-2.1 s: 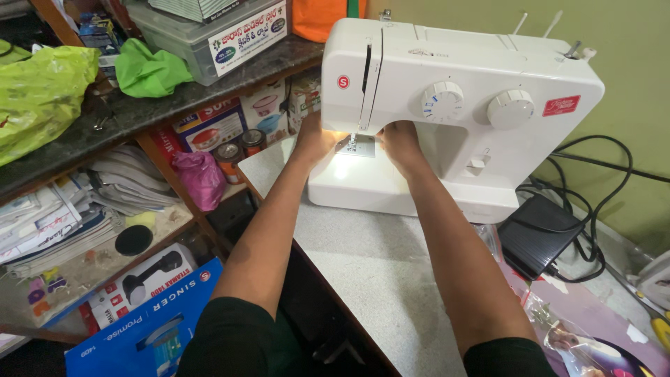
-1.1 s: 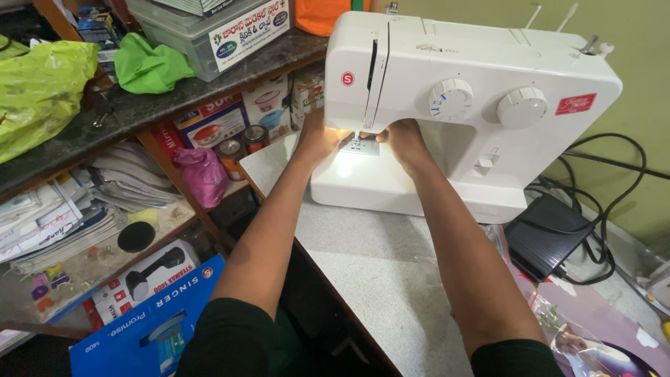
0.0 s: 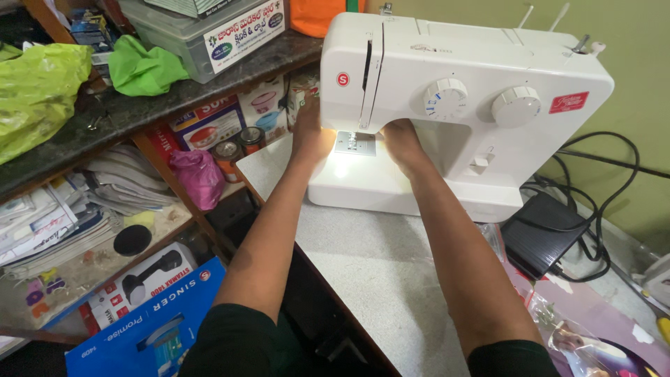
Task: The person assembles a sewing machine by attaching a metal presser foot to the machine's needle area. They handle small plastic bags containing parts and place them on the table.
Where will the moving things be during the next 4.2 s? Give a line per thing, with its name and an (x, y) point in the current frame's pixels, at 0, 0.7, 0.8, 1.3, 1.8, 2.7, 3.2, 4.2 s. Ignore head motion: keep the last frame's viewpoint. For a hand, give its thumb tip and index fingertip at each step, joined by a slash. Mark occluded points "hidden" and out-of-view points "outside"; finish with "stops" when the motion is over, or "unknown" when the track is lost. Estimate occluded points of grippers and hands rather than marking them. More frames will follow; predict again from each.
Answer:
white Singer sewing machine: (455, 120) (455, 120) (455, 120) (455, 120) (455, 120) (455, 120) (455, 120) (441, 123)
left hand: (333, 116)/(333, 97) (327, 118)/(329, 113) (327, 123)/(329, 114) (328, 121)/(326, 114) (328, 124)/(329, 119) (329, 148)/(337, 131) (326, 157)/(338, 149) (324, 170)/(317, 151)
right hand: (375, 119)/(368, 118) (403, 106)/(394, 115) (403, 100)/(392, 114) (372, 120)/(368, 134) (395, 105)/(389, 118) (369, 150)/(366, 135) (374, 166)/(363, 156) (540, 135)/(535, 127)

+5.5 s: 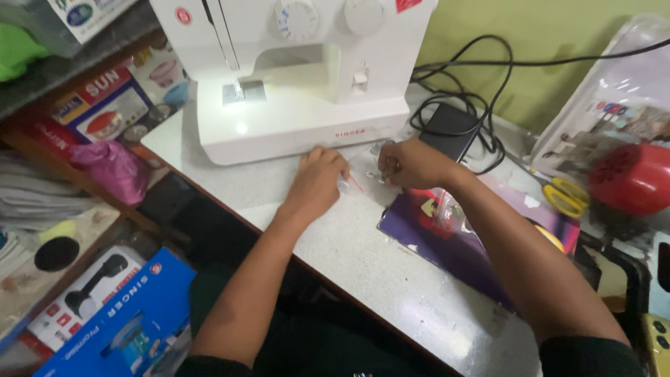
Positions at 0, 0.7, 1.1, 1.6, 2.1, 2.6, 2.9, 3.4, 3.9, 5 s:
small clear zip bag: (375, 168) (370, 171) (388, 153) (364, 161) (358, 166) (359, 185) (353, 212) (365, 174) (364, 188) (331, 168)
small clear zip bag: (347, 183) hidden hidden hidden (320, 144) stops
left hand: (333, 185)/(346, 174) (359, 183)/(362, 145) (341, 169)/(356, 160) (365, 174)/(363, 144) (366, 179)/(361, 149) (366, 188)/(374, 171) (362, 176)/(366, 184) (363, 180)/(363, 160) (379, 200)/(380, 182) (349, 169)/(346, 160)
right hand: (391, 180)/(385, 169) (376, 197)/(362, 150) (401, 142)/(404, 134) (377, 172)/(385, 156) (370, 177)/(375, 165) (368, 182)/(374, 174) (366, 189)/(372, 185) (375, 183)/(382, 173) (380, 194)/(372, 185) (390, 165)/(384, 158)

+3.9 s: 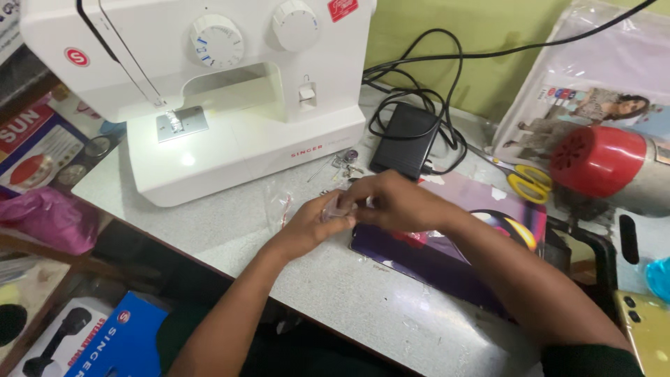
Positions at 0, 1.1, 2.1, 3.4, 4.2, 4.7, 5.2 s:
small clear zip bag: (336, 209) (299, 193) (296, 184) (295, 186) (300, 188) stops
small sewing bobbin: (349, 156) (349, 156) (334, 158) hidden hidden hidden hidden
left hand: (353, 221)/(353, 198) (317, 191)/(313, 182) (310, 183)/(300, 175) (312, 185)/(301, 178) (316, 188)/(304, 179) (311, 185)/(308, 183) (314, 184)/(311, 185)
right hand: (354, 217)/(344, 208) (360, 180)/(354, 174) (346, 171)/(337, 166) (346, 180)/(323, 173) (346, 177)/(325, 171) (341, 174)/(334, 167) (338, 167)/(324, 167)

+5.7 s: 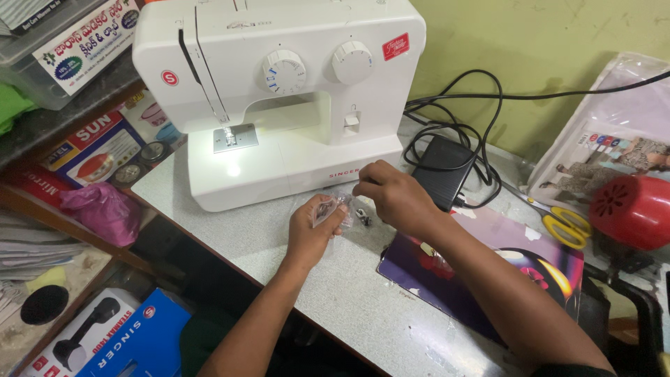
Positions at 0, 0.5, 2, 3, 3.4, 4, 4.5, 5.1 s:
small clear zip bag: (331, 212) (330, 211) (326, 210) (316, 198) (320, 200) (318, 199) (322, 203) (332, 205)
left hand: (346, 206)/(342, 209) (344, 208)/(343, 205) (340, 203)/(341, 201) (331, 197)/(324, 180) (336, 199)/(313, 169) (334, 199)/(316, 172) (336, 203)/(319, 172) (352, 220)/(341, 185)
right hand: (377, 196)/(357, 190) (375, 194)/(358, 185) (364, 198)/(357, 195) (354, 200)/(359, 188) (347, 207)/(358, 194) (348, 210)/(336, 183) (347, 212)/(347, 198) (362, 184)/(360, 179)

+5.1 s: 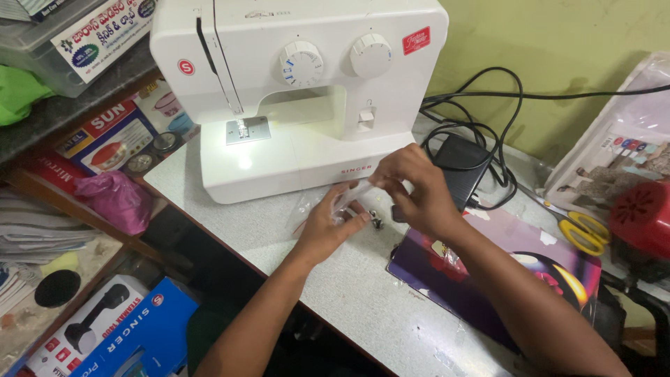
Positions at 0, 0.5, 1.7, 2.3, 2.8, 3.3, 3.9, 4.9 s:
small clear zip bag: (349, 203) (356, 211) (349, 215) (366, 202) (359, 219) (333, 205) (317, 201) (354, 220)
left hand: (367, 219)/(357, 184) (377, 236)/(371, 196) (354, 229)/(362, 178) (356, 208)/(364, 192) (359, 215)/(363, 198) (334, 197)/(341, 185) (315, 191)/(322, 179) (356, 206)/(361, 206)
right hand: (380, 183)/(378, 178) (382, 191)/(374, 187) (366, 230)/(350, 219) (384, 186)/(393, 186) (385, 183)/(388, 180) (394, 209)/(375, 185) (376, 217)/(353, 196) (400, 205)/(399, 195)

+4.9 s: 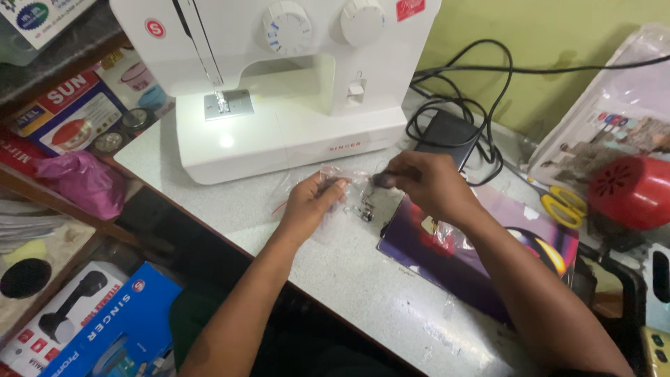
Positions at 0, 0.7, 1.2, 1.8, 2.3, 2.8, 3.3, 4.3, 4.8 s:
small clear zip bag: (341, 199) (344, 201) (343, 202) (346, 202) (345, 203) (346, 193) (327, 184) (349, 192) (349, 190)
small black plastic plate: (383, 181) (357, 166) (358, 170) (359, 169) (353, 184) (350, 193) (325, 191) (346, 195) (347, 193)
metal presser foot: (366, 212) (366, 212) (366, 212) (366, 212) (366, 212) (366, 212) (366, 212) (362, 155) (365, 155)
left hand: (343, 184)/(349, 184) (349, 189)/(350, 184) (348, 185)/(352, 188) (345, 180)/(352, 189) (335, 172)/(351, 187) (337, 175)/(350, 175) (315, 167)/(332, 170) (341, 177)/(349, 175) (340, 174)/(349, 175)
right hand: (389, 181)/(387, 171) (365, 158)/(354, 152) (363, 161)/(358, 152) (365, 163)/(360, 155) (348, 182)/(347, 171) (354, 181)/(352, 170) (383, 222)/(366, 207) (377, 167)/(366, 158) (376, 168)/(363, 160)

